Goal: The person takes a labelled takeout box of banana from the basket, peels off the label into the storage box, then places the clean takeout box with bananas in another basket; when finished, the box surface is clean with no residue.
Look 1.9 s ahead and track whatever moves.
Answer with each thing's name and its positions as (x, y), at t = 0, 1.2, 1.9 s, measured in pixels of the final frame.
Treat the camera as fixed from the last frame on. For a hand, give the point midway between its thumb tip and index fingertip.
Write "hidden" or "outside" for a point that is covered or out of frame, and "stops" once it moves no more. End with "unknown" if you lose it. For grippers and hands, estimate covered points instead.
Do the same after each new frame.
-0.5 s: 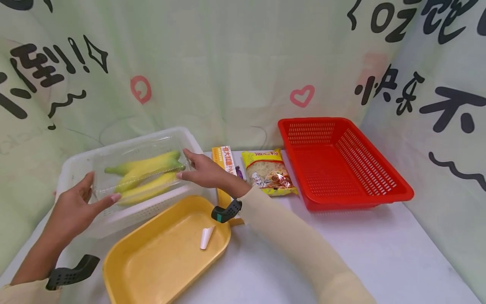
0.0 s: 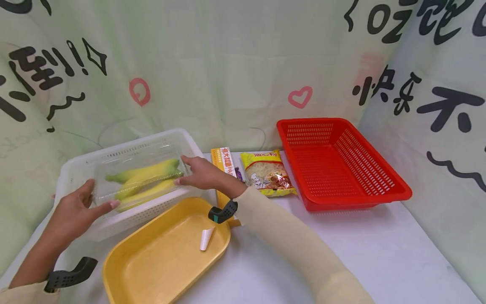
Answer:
left hand: (116, 187) (135, 186) unknown

